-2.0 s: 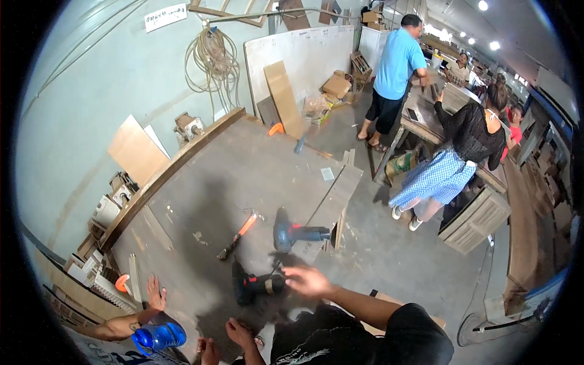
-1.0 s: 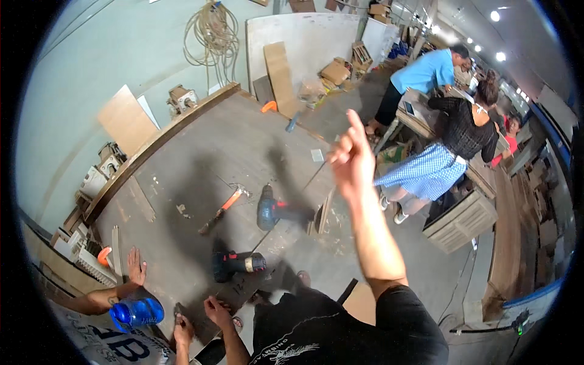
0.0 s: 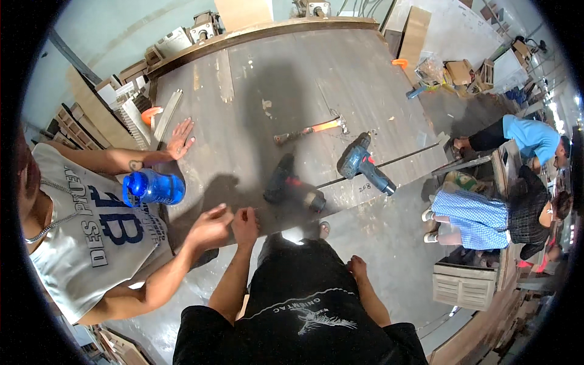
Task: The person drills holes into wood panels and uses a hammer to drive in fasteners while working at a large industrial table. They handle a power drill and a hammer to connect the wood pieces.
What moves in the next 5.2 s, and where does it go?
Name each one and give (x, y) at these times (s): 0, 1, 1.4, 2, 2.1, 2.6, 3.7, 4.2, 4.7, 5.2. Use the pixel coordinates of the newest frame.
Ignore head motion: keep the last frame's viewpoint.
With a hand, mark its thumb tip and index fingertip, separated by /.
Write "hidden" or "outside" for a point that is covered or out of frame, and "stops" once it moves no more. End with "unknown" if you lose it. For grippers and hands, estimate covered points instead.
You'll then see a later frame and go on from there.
cordless drill with tan-banded battery: (290, 185) (290, 185) (290, 185) (290, 185) (290, 185) (290, 185) (290, 185) (290, 185) (290, 185) (259, 155)
left hand: (252, 211)/(252, 213) (356, 158)/(353, 160) (274, 200)/(269, 195) (248, 215)/(255, 221) (248, 218)/(255, 223) (243, 221)/(245, 210) (252, 213)/(245, 206) (252, 216)/(247, 207) (254, 213)/(251, 208) (251, 214)/(246, 206)
right hand: (350, 256)/(349, 253) (348, 246)/(348, 245) (346, 248)/(345, 248) (364, 218)/(364, 211) (360, 211)/(360, 202) (345, 195)/(346, 184) (342, 205)/(342, 196) (339, 201)/(341, 196) (309, 204)/(307, 181) (269, 177)/(270, 161)

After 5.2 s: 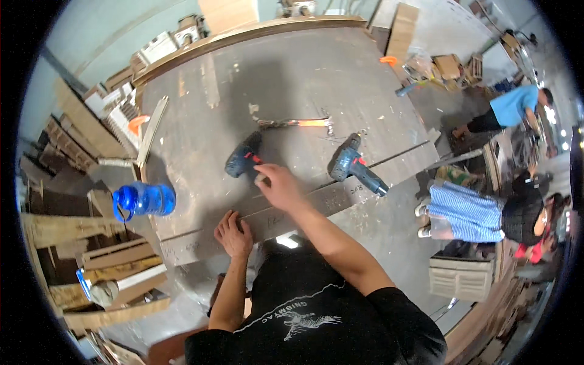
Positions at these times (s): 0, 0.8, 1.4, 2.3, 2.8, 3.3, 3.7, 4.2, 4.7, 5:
blue cordless drill with dark battery: (354, 165) (348, 160) (354, 134) stops
silver strip of nails: (410, 138) (410, 138) (410, 138) (404, 133) (391, 154) (393, 169) (390, 169) (388, 161) (383, 160) (362, 158)
left hand: (243, 222)/(237, 214) (241, 222)/(235, 215) (231, 222)/(226, 217) (220, 209)/(212, 210) (368, 150)/(365, 144) (389, 164)/(385, 167) (386, 164)/(384, 168) (373, 163)/(368, 160) (344, 163)/(341, 158) (351, 162)/(349, 157)
right hand: (259, 184)/(260, 168) (347, 180)/(357, 161) (357, 148)/(358, 141) (400, 140)/(409, 135) (394, 154)/(391, 150) (396, 170)/(393, 167) (393, 171)/(389, 169) (380, 165)/(379, 160) (385, 162)/(385, 151) (364, 167)/(363, 152)

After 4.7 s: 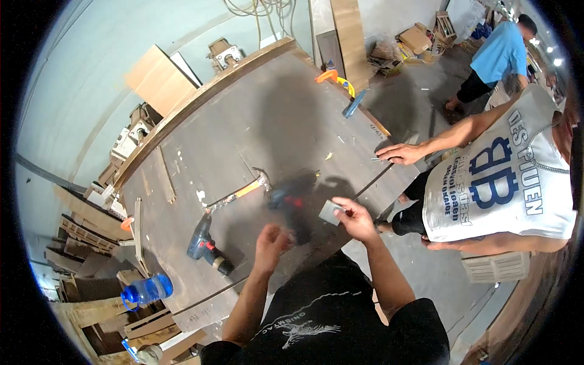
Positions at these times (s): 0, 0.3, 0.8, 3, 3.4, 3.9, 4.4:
blue cordless drill with dark battery: (290, 200) (290, 200) (290, 200) (290, 200) (290, 200) (290, 200) (279, 167)
silver strip of nails: (330, 213) (298, 224) hidden hidden (351, 181) (351, 181) hidden
left hand: (284, 232)/(283, 225) (292, 228)/(294, 220) (255, 223)/(262, 230) (286, 252)/(278, 243) (276, 279)/(265, 268) (262, 305)/(253, 300) (225, 243)/(214, 253)
right hand: (335, 213)/(333, 200) (308, 230)/(303, 213) (287, 235)/(296, 201) (350, 138)/(349, 135) (325, 215)/(325, 209) (321, 237)/(320, 230) (279, 174)/(291, 145)

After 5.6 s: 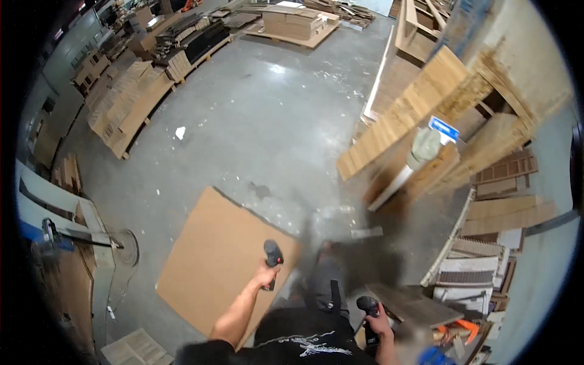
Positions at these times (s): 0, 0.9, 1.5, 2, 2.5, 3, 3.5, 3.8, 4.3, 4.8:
cordless drill with tan-banded battery: (272, 260) (254, 96) (296, 25) (320, 20) (343, 10) (359, 2) outside outside outside outside
blue cordless drill with dark battery: (370, 316) (331, 85) (348, 32) (362, 13) (375, 14) (385, 5) (394, 3) (397, 1) outside hidden
left hand: (279, 267)/(273, 267) (262, 104)/(259, 109) (296, 33)/(294, 38) (320, 27)/(316, 29) (344, 16)/(341, 18) (358, 7)/(357, 8) outside outside outside (407, 0)/(408, 1)
right hand: (365, 318)/(379, 302) (333, 107)/(337, 108) (345, 48)/(347, 52) (361, 27)/(362, 30) (374, 24)/(375, 26) (383, 11)/(385, 14) (395, 11)/(394, 13) (395, 9)/(395, 10) (397, 6)/(398, 8) (399, 8)/(400, 11)

